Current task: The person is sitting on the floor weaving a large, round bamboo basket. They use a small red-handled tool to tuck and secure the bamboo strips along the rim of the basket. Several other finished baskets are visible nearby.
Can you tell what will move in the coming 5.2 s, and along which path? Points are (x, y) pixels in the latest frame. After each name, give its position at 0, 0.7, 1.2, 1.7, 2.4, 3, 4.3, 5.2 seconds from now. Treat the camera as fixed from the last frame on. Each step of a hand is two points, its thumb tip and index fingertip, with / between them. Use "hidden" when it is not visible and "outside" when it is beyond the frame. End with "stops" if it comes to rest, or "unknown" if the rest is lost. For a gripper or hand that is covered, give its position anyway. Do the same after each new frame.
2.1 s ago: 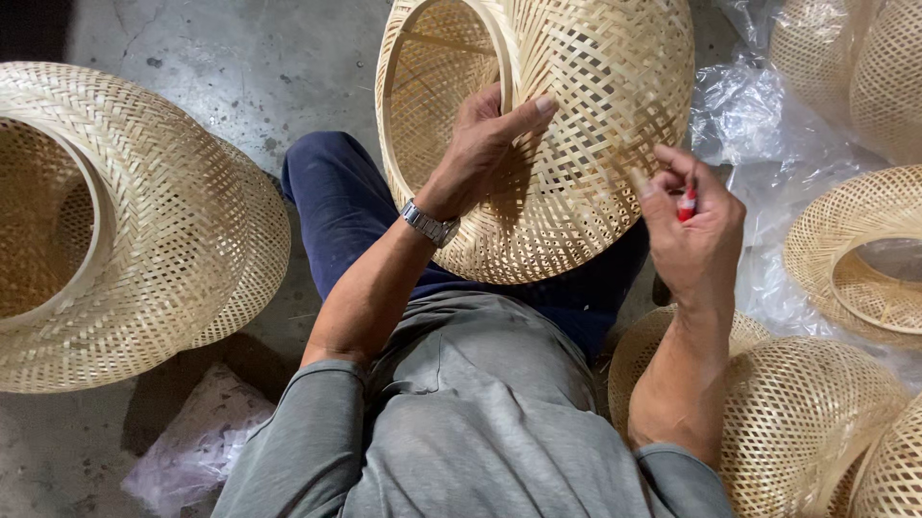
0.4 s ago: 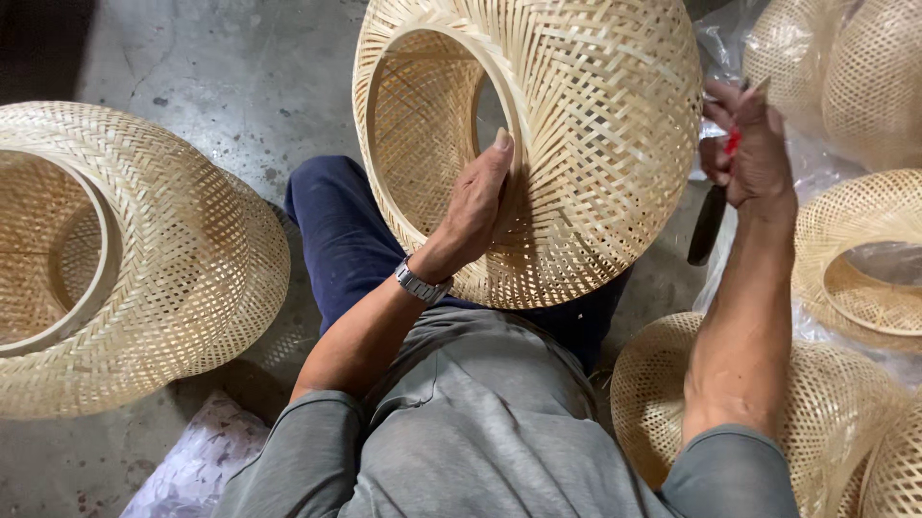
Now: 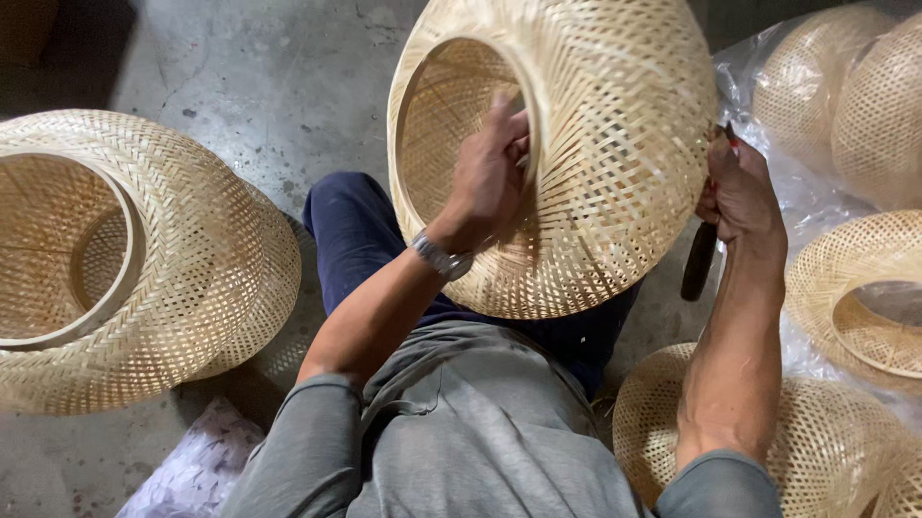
round woven bamboo basket: (552, 151) (519, 94) (502, 97) (530, 122) (534, 104) (537, 89) (561, 136) (558, 123)
knife with red band and dark handle: (712, 213) (604, 292) (582, 296) (673, 195) (732, 199) (688, 285) (782, 107) (772, 186)
left hand: (507, 122)/(550, 114) outside outside/(503, 5) (538, 5)/(548, 22) unknown
right hand: (727, 139)/(696, 142) (624, 232)/(609, 230) (613, 238)/(588, 243) (611, 211)/(624, 129) (656, 212)/(706, 116) (591, 285)/(594, 211) (659, 123)/(664, 107) (651, 191)/(617, 191)

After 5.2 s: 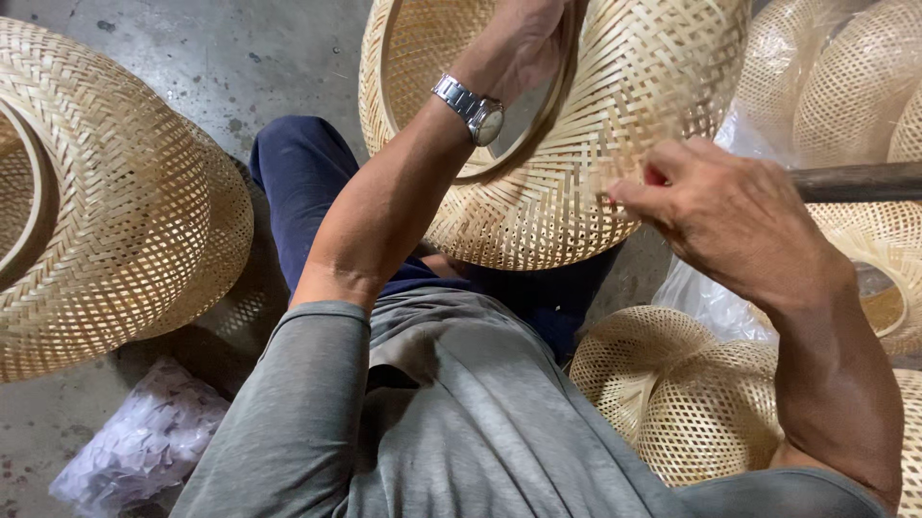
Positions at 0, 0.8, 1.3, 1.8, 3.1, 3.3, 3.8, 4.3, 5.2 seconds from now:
round woven bamboo basket: (550, 101) (536, 95) (526, 120) (497, 88) (514, 108) (515, 101) (513, 73) (450, 70) (518, 58)
knife with red band and dark handle: (771, 187) (706, 179) (694, 212) (606, 292) (634, 236) (650, 230) (615, 265) (543, 288) (662, 159)
left hand: outside/(583, 6) (565, 164)/(585, 128) (490, 65)/(529, 49) outside/(492, 2) (570, 181)/(555, 79) (528, 149)/(520, 110) (470, 33)/(490, 78) (463, 41)/(465, 78) (561, 149)/(540, 128)
right hand: (649, 182)/(613, 179) (729, 119)/(702, 106) (664, 170)/(685, 123) (645, 226)/(607, 230) (664, 182)/(640, 185) (646, 190)/(639, 188) (656, 203)/(618, 198) (551, 232)/(532, 236) (603, 139)/(641, 109)

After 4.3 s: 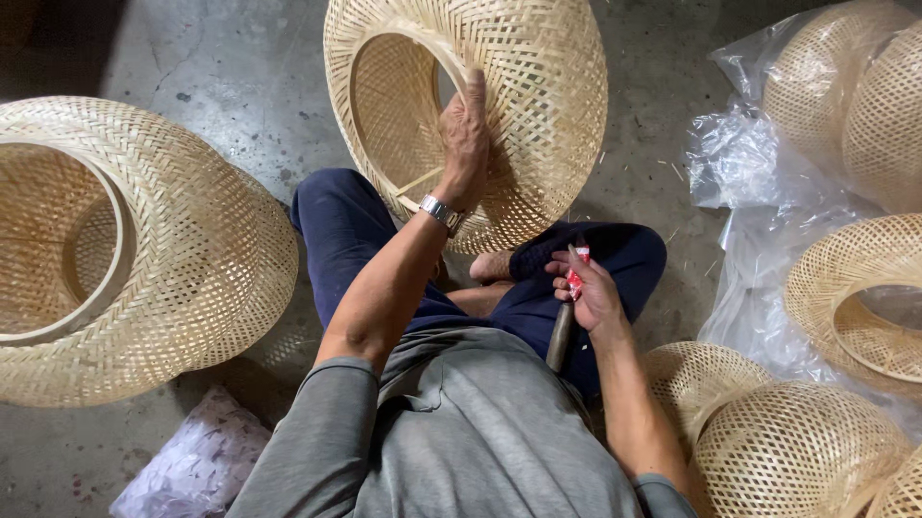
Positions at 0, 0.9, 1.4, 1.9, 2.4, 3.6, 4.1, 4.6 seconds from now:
round woven bamboo basket: (467, 101) (523, 90) (516, 88) (511, 88) (501, 85) (529, 92) (475, 55) (484, 55)
knife with red band and dark handle: (569, 305) (669, 177) (672, 173) (684, 155) (669, 127) (555, 288) (577, 295) (582, 282)
left hand: (477, 74)/(483, 106) (571, 171)/(551, 151) (575, 186)/(553, 164) (563, 186)/(534, 179) (567, 196)/(530, 182) outside (516, 17)/(531, 7) (530, 39)/(547, 20)
right hand: (575, 249)/(557, 253) (608, 160)/(643, 130) (606, 157)/(642, 135) (625, 132)/(646, 111) (592, 119)/(614, 93) (586, 216)/(568, 205) (598, 238)/(568, 236) (610, 222)/(576, 225)

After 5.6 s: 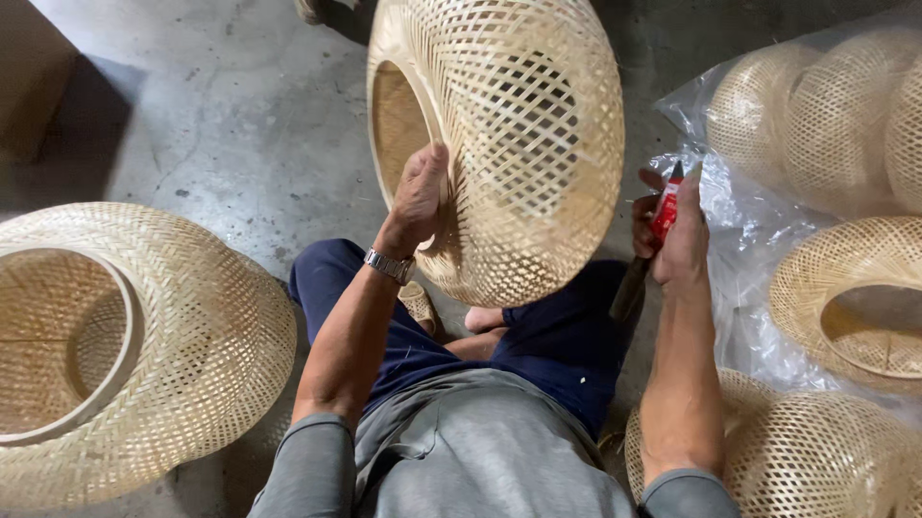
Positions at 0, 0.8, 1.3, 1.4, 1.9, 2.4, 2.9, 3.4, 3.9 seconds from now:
round woven bamboo basket: (496, 144) (547, 155) (555, 162) (555, 163) (541, 153) (515, 148) (460, 168) (514, 173) (514, 196)
knife with red band and dark handle: (653, 242) (750, 154) (756, 138) (755, 138) (703, 177) (679, 197) (658, 214) (695, 194) (673, 187)
left hand: (438, 146)/(473, 141) (442, 128)/(485, 136) (450, 126)/(491, 135) (450, 128)/(490, 135) (416, 133)/(462, 139) (379, 160)/(423, 142) (269, 286)/(310, 222) (297, 200)/(337, 170) (325, 207)/(326, 183)
right hand: (676, 187)/(639, 186) (742, 125)/(730, 47) (719, 72)/(689, 25) (715, 71)/(687, 33) (692, 85)/(679, 113) (582, 172)/(565, 183) (653, 144)/(637, 168) (649, 154)/(676, 162) (638, 172)/(655, 178)

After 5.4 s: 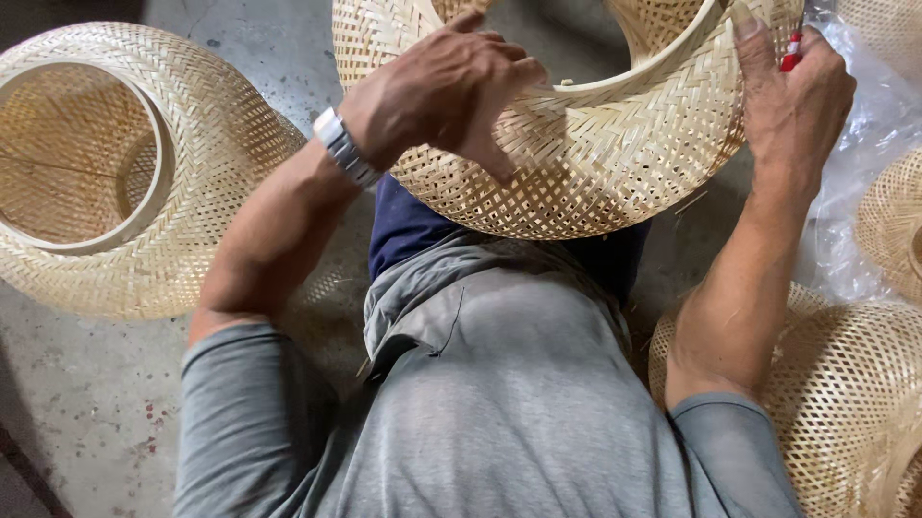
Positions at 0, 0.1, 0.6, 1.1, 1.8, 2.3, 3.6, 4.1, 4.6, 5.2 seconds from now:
round woven bamboo basket: (569, 79) (570, 75) (516, 4) outside outside outside stops
knife with red band and dark handle: (788, 65) (791, 60) (707, 151) (673, 102) (680, 72) (666, 52) (683, 64) (679, 39) (674, 46) (670, 61)
left hand: (514, 176)/(524, 86) (511, 171)/(510, 89) (556, 80)/outside (516, 7)/(525, 12) (554, 24)/(545, 6) (564, 34)/(549, 12) (570, 42)/(549, 20) (551, 35)/(540, 5) stops
right hand: (742, 29)/(770, 58) (756, 24)/(774, 57) (704, 92)/(724, 86) (625, 71)/(693, 11) (622, 36)/outside (569, 32)/outside (584, 25)/outside (591, 1)/outside (573, 22)/outside (583, 14)/outside

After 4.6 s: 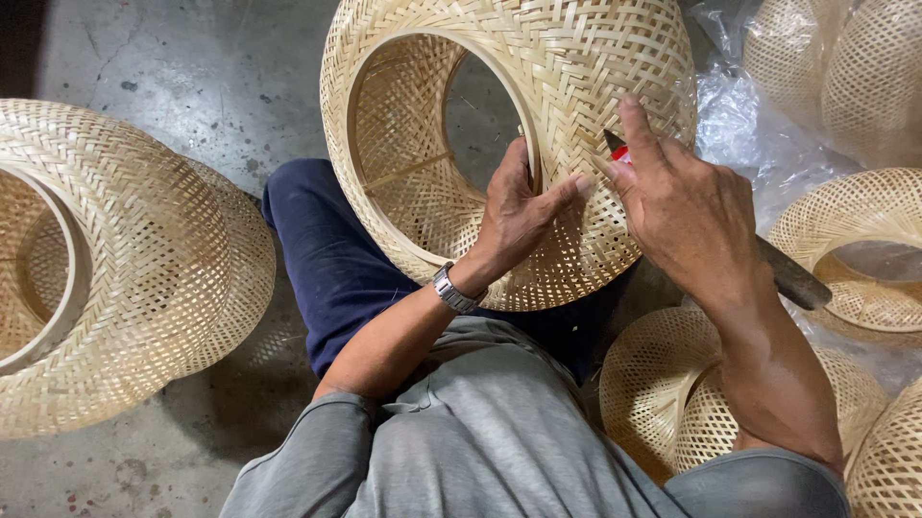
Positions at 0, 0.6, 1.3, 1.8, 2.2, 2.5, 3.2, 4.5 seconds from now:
knife with red band and dark handle: (715, 219) (702, 218) (722, 205) (718, 206) (732, 196) (731, 198) (713, 209) (711, 209)
right hand: (607, 175)/(630, 99) (609, 158)/(613, 108) (603, 167)/(618, 89) (607, 155)/(599, 103) (611, 160)/(622, 89) (608, 160)/(601, 108) (611, 154)/(631, 82) (603, 159)/(590, 111)

